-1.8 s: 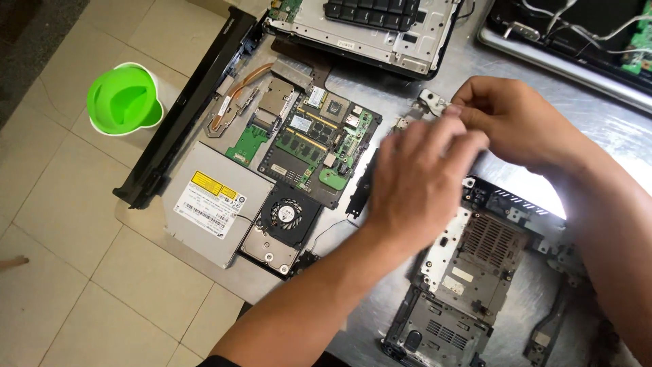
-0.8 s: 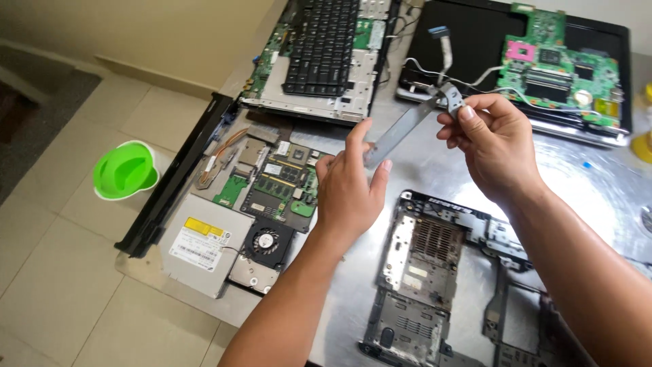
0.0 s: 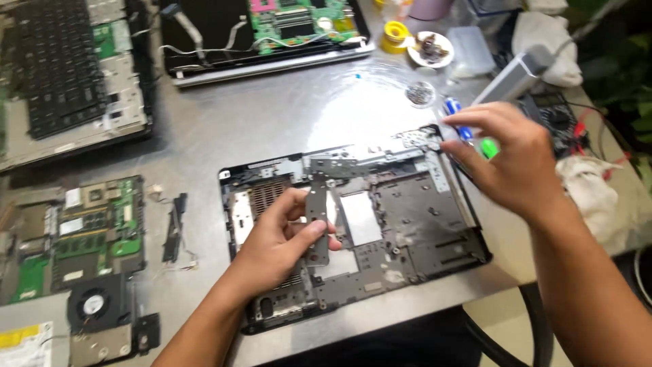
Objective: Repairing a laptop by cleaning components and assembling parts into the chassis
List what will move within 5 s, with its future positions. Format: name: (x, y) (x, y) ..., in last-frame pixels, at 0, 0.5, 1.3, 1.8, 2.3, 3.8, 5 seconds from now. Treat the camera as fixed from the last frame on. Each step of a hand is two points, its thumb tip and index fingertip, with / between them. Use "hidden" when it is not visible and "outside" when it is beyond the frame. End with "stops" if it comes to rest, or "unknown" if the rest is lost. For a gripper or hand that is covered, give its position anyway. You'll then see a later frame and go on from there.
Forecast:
gray metal hinge bracket: (318, 199) (333, 203) (291, 167) (296, 180) (305, 184) (285, 188) (262, 183)
stained white cloth: (591, 196) (583, 175) (400, 222) (394, 208) (390, 200) (400, 210) (423, 230)
left hand: (321, 223)/(322, 212) (332, 222)/(335, 214) (301, 181)/(294, 161) (307, 187)/(301, 211) (314, 190)/(302, 220) (282, 181)/(294, 203) (265, 180)/(294, 198)
right hand: (446, 143)/(446, 124) (543, 192)/(551, 192) (323, 190)/(327, 194) (336, 207)/(338, 201) (331, 212)/(338, 203) (348, 202)/(363, 191) (463, 170)/(469, 154)

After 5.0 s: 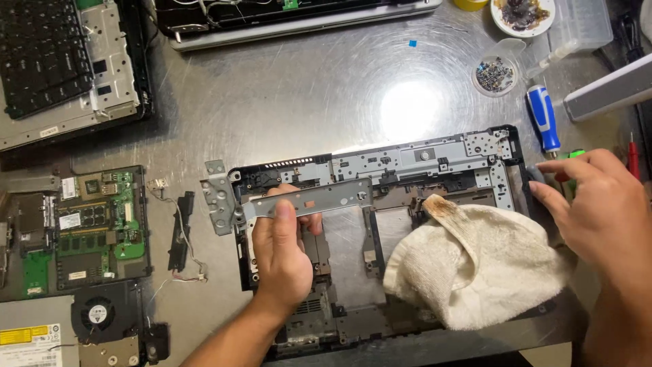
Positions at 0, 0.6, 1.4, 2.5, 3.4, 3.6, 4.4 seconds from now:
gray metal hinge bracket: (280, 204) (292, 197) (285, 196) (277, 185) (286, 203) (290, 211) (314, 252)
gray pen-shaped cleaning tool: (538, 181) (533, 148) (410, 194) (395, 196) (403, 238) (400, 238) (396, 208)
left hand: (283, 204)/(318, 221) (293, 199)/(324, 218) (287, 199)/(313, 230) (279, 192)/(314, 215) (288, 207)/(307, 230) (293, 214)/(308, 227) (299, 238)/(302, 241)
right hand: (533, 184)/(545, 164) (547, 135)/(529, 130) (409, 192)/(410, 195) (397, 198)/(374, 155) (381, 231)/(374, 212) (376, 225)/(372, 214) (386, 225)/(409, 202)

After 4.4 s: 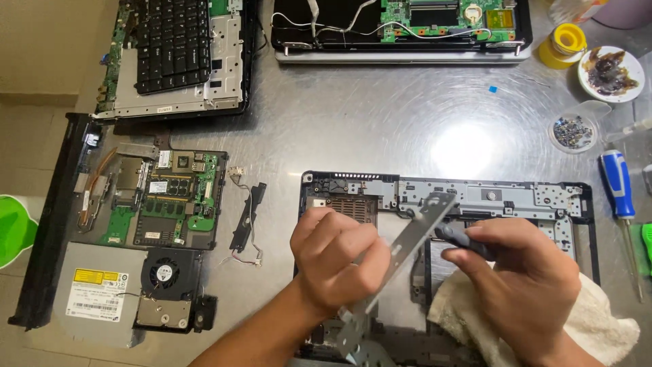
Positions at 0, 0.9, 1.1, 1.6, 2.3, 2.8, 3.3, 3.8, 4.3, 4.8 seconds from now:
gray metal hinge bracket: (395, 260) (380, 246) (373, 231) (361, 219) (390, 233) (376, 222) (378, 216) (378, 220) (378, 221) (355, 200)
gray pen-shaped cleaning tool: (464, 240) (436, 239) (440, 250) (451, 246) (458, 236) (458, 240) (455, 235) (456, 236) (456, 238) (446, 253)
left hand: (383, 244)/(386, 247) (382, 245)/(386, 233) (374, 228)/(378, 223) (363, 223)/(373, 220) (386, 230)/(391, 231) (383, 223)/(385, 228) (384, 217)/(380, 231) (384, 220)/(382, 228) (386, 222)/(384, 229) (360, 205)/(361, 223)
right hand: (449, 254)/(477, 237) (436, 257)/(445, 264) (441, 265)/(450, 276) (449, 247)/(462, 263) (457, 235)/(469, 257) (452, 240)/(467, 260) (452, 233)/(465, 253) (454, 234)/(469, 255) (452, 236)/(463, 256) (441, 253)/(454, 270)

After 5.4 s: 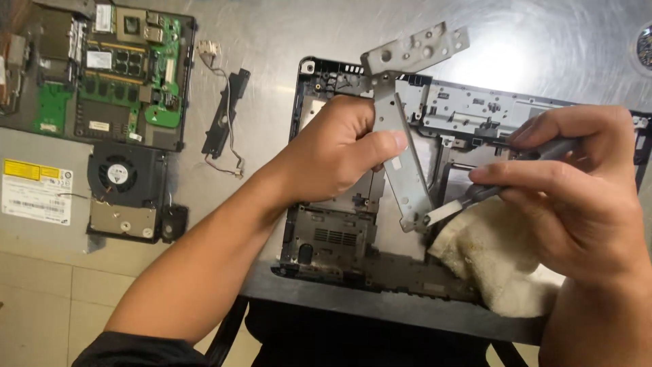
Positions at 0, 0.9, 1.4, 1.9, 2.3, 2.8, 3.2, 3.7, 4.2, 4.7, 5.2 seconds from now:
gray metal hinge bracket: (393, 122) (397, 127) (408, 150) (417, 175) (423, 172) (411, 133) (460, 144) (477, 106) (507, 121) (501, 88) (518, 130)
gray pen-shaped cleaning tool: (494, 187) (468, 191) (468, 188) (478, 191) (481, 195) (488, 188) (537, 178) outside (588, 134) (572, 127) (548, 141)
left hand: (406, 141)/(363, 160) (409, 138)/(370, 160) (415, 166)/(383, 190) (423, 188)/(393, 210) (431, 185)/(388, 201) (422, 140)/(406, 167) (415, 117)/(391, 143) (397, 90)/(404, 118) (442, 140)/(427, 148) (439, 138)/(415, 143) (449, 175)/(431, 158)
right hand: (503, 179)/(487, 168) (456, 187)/(455, 179) (429, 203)/(444, 172) (435, 208)/(451, 181) (439, 212)/(454, 190) (466, 201)/(462, 183) (521, 180)/(522, 174) outside (635, 118)/(597, 108) (592, 118)/(556, 116) (549, 138)/(538, 153)

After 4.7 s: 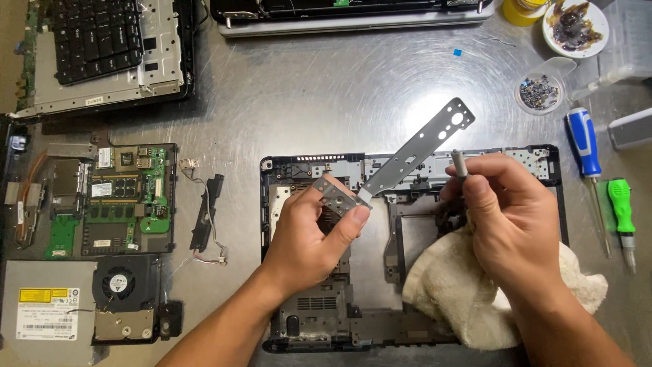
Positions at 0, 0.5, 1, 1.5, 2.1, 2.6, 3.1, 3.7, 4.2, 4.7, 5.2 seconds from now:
gray metal hinge bracket: (399, 166) (419, 195) (422, 198) (435, 209) (435, 198) (435, 196) (440, 208) (445, 279) (442, 288) (464, 215) (448, 261)
gray pen-shaped cleaning tool: (465, 181) (457, 192) (442, 205) (418, 227) (424, 225) (415, 226) (415, 229) hidden hidden (466, 225) (462, 215)
left hand: (364, 211)/(352, 216) (377, 239)/(365, 226) (377, 243)/(367, 226) (380, 250)/(374, 230) (383, 245)/(376, 230) (385, 247)/(375, 229) (388, 252)/(378, 230) (393, 266)/(376, 244) (385, 267)/(367, 240) (373, 243)/(370, 211) (393, 270)/(406, 285)
right hand: (472, 174)/(454, 174) (456, 190)/(455, 202) (444, 199)/(444, 211) (415, 224)/(421, 222) (413, 223)/(419, 231) (402, 227)/(416, 230) (405, 230)/(415, 229) (429, 273)/(426, 248) (449, 290)/(433, 262) (481, 221)/(461, 212) (445, 256)/(431, 261)

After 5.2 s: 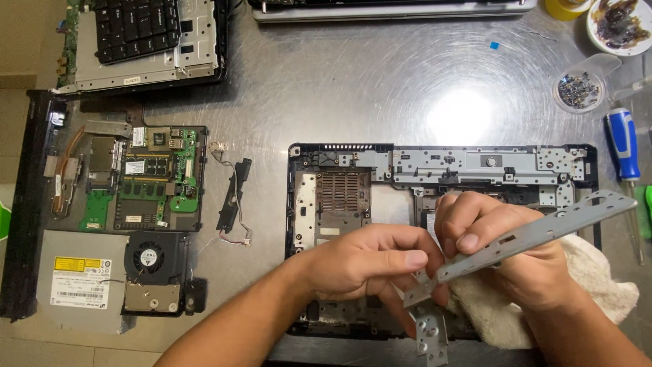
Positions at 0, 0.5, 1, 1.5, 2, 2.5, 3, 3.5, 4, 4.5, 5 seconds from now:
gray metal hinge bracket: (484, 255) (444, 184) (417, 153) (430, 151) (399, 142) (388, 134) (441, 182) (434, 173) (443, 180) (445, 181) (430, 159)
gray pen-shaped cleaning tool: (500, 210) (495, 202) (468, 212) (496, 203) (482, 187) (464, 188) (446, 230) (457, 217) (457, 212) (456, 225) (453, 213)
left hand: (423, 262)/(434, 278) (404, 223)/(405, 211) (392, 204)/(388, 190) (412, 234)/(408, 211) (371, 198)/(393, 216) (359, 198)/(356, 230) (393, 227)/(378, 250) (396, 225)/(385, 250) (400, 225)/(381, 247) (398, 226)/(390, 253) (393, 215)/(395, 245)
right hand: (484, 249)/(469, 253) (522, 192)/(483, 169) (436, 221)/(439, 203) (454, 219)/(458, 216) (474, 213)/(454, 158) (465, 199)/(455, 170) (432, 238)/(428, 219) (436, 234)/(465, 208) (435, 229)/(462, 209) (436, 241)/(460, 220) (432, 227)/(453, 209)

